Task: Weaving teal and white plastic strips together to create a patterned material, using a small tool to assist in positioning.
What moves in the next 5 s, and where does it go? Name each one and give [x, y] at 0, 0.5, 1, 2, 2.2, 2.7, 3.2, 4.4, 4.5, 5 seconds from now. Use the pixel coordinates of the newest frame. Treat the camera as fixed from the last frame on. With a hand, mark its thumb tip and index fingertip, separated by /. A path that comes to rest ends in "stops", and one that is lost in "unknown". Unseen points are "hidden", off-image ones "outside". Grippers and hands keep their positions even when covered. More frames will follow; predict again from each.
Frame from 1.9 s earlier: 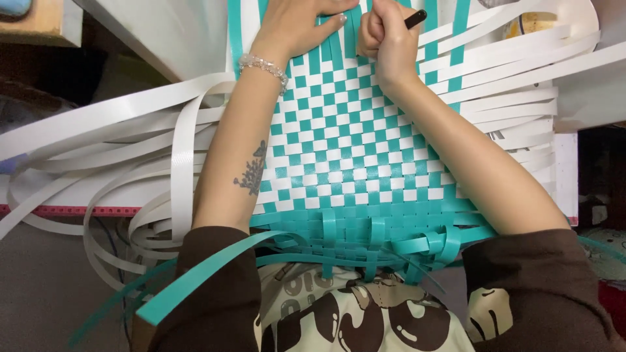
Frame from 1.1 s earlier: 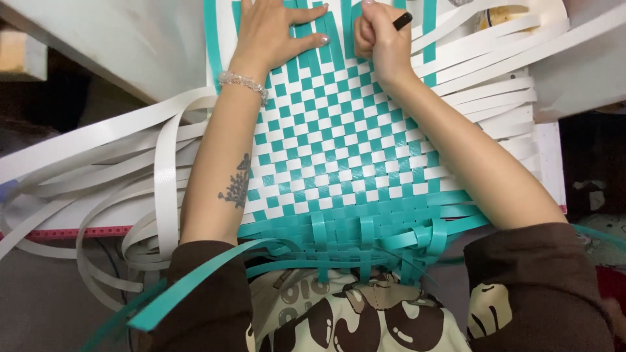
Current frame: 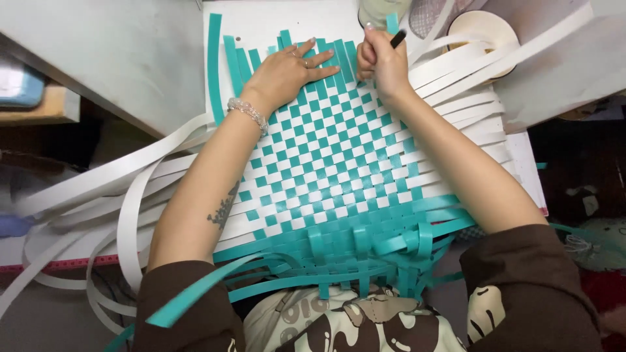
black tweezers: [397, 39] [404, 39] [380, 56] [372, 61] [375, 61] [368, 84] [405, 82] [394, 116] [395, 116] [395, 127]
teal and white woven mat: [328, 168] [329, 168] [329, 168] [333, 168] [332, 166] [329, 174] [327, 173] [337, 178] stops
left hand: [293, 73]/[337, 68] [333, 84]/[361, 74] [336, 81]/[366, 71] [348, 96]/[371, 81] [350, 99]/[376, 82] [355, 105]/[383, 68] [362, 102]/[387, 76] [380, 124]/[407, 86] [384, 124]/[410, 91] [387, 133]/[398, 91]
right hand: [367, 26]/[377, 63] [392, 37]/[391, 66] [377, 74]/[377, 74] [384, 74]/[383, 68] [384, 72]/[385, 67] [382, 88]/[382, 79] [403, 85]/[404, 101] [392, 127]/[400, 132] [395, 126]/[402, 131] [387, 134]/[401, 116]

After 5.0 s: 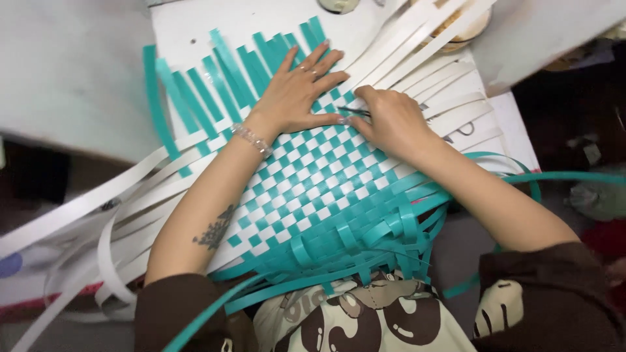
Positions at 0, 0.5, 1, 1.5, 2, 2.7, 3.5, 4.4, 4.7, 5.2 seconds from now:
black tweezers: [356, 111] [354, 123] [351, 122] [351, 128] [351, 132] [351, 130] stops
teal and white woven mat: [308, 176] [307, 171] [299, 171] [299, 172] [301, 172] [297, 163] [294, 173] [291, 177] [295, 171] [297, 171]
left hand: [346, 121]/[349, 75] [294, 102]/[308, 72] [209, 228]/[198, 209] [232, 206]/[216, 190] [237, 201]/[220, 184] [194, 155]/[180, 125] [171, 123]/[171, 142] [156, 127]/[133, 102] [176, 129]/[187, 135] [145, 94]/[181, 103]
right hand: [349, 121]/[359, 98] [338, 152]/[352, 95] [336, 150]/[352, 96] [335, 158]/[354, 108] [336, 161]/[355, 109] [336, 156]/[353, 100] stops

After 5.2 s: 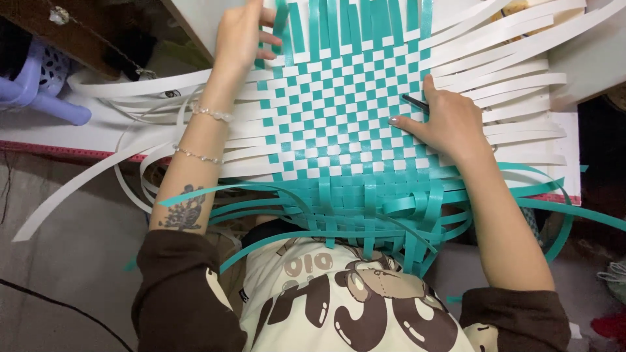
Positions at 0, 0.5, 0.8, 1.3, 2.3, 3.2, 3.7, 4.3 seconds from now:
left hand: outside/[281, 21] [290, 76]/[272, 80] [281, 62]/[274, 61] [276, 65]/[282, 27] [281, 78]/[278, 41] [279, 74]/[275, 48] [281, 80]/[277, 54] [277, 89]/[281, 53]

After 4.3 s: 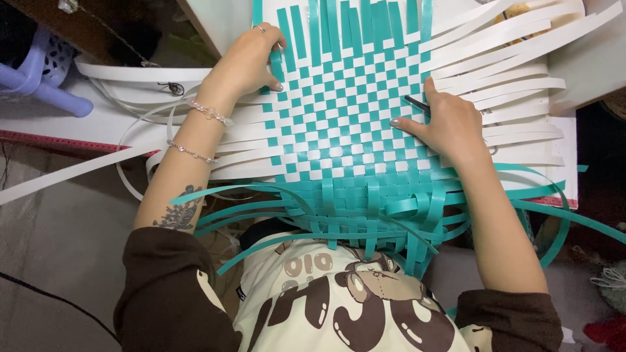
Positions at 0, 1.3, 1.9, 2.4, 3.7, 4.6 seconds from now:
left hand: [279, 89]/[282, 53] [274, 85]/[280, 55] [271, 110]/[285, 69] [266, 107]/[269, 71] [282, 121]/[275, 107] [266, 136]/[265, 119]

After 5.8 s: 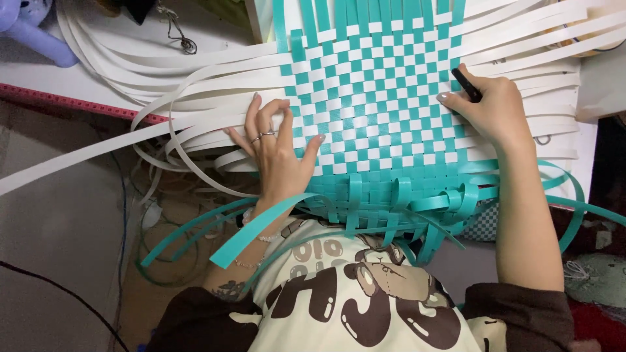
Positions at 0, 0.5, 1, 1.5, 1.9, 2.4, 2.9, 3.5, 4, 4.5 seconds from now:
black tweezers: [466, 85] [465, 82] [348, 99] [302, 68] [290, 80] [292, 73] [295, 79] [294, 80] [296, 79] [309, 70]
long white plastic strip: hidden hidden hidden hidden hidden hidden [241, 71] [120, 110] [116, 105] [109, 97]
left hand: [321, 137]/[295, 115] [319, 136]/[294, 117] [318, 134]/[291, 114] [317, 131]/[288, 109] [318, 131]/[287, 109] [278, 101]/[274, 77] [238, 90]/[223, 75] [25, 148]/[42, 155] unknown
right hand: [441, 97]/[455, 69] [440, 96]/[458, 65] [346, 105]/[333, 77] [300, 63]/[277, 51] [299, 72]/[281, 66] [300, 68]/[285, 68] [300, 68]/[288, 71] [302, 73]/[287, 69] [305, 72]/[290, 70] [314, 69]/[302, 62]

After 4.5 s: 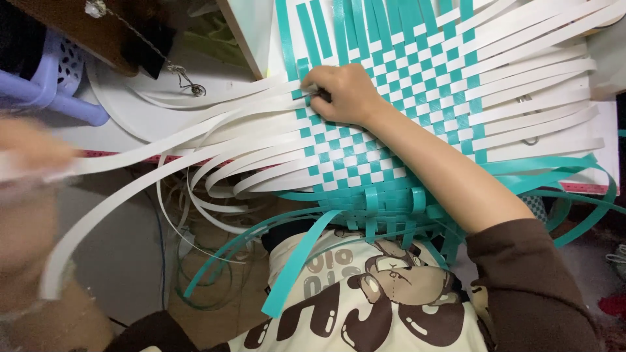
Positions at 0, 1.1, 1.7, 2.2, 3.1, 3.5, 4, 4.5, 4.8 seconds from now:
black tweezers: [311, 94] [354, 78] [354, 79] [355, 79] [355, 79] [354, 79] [355, 80] [354, 82] [346, 69]
teal and white woven mat: [389, 122] [385, 134] [387, 132] [389, 135] [391, 134] [390, 132] stops
long white plastic strip: [137, 156] [194, 111] [200, 90] [198, 83] [201, 126] [194, 110] [202, 125] [205, 116] [211, 112]
left hand: [107, 181]/[120, 177] [302, 89]/[305, 94] [306, 86]/[308, 91] [304, 81]/[305, 88] [310, 80]/[303, 82] [310, 85]/[291, 96] [312, 86]/[300, 101] [313, 120]/[312, 90] [355, 161]/[360, 127]
right hand: [316, 92]/[304, 87] [340, 94]/[345, 69] [340, 92]/[345, 69] [340, 93]/[344, 70] [340, 92]/[345, 70] [341, 92]/[345, 70] [341, 93]/[344, 71] [336, 91]/[343, 78] [335, 84]/[356, 88]

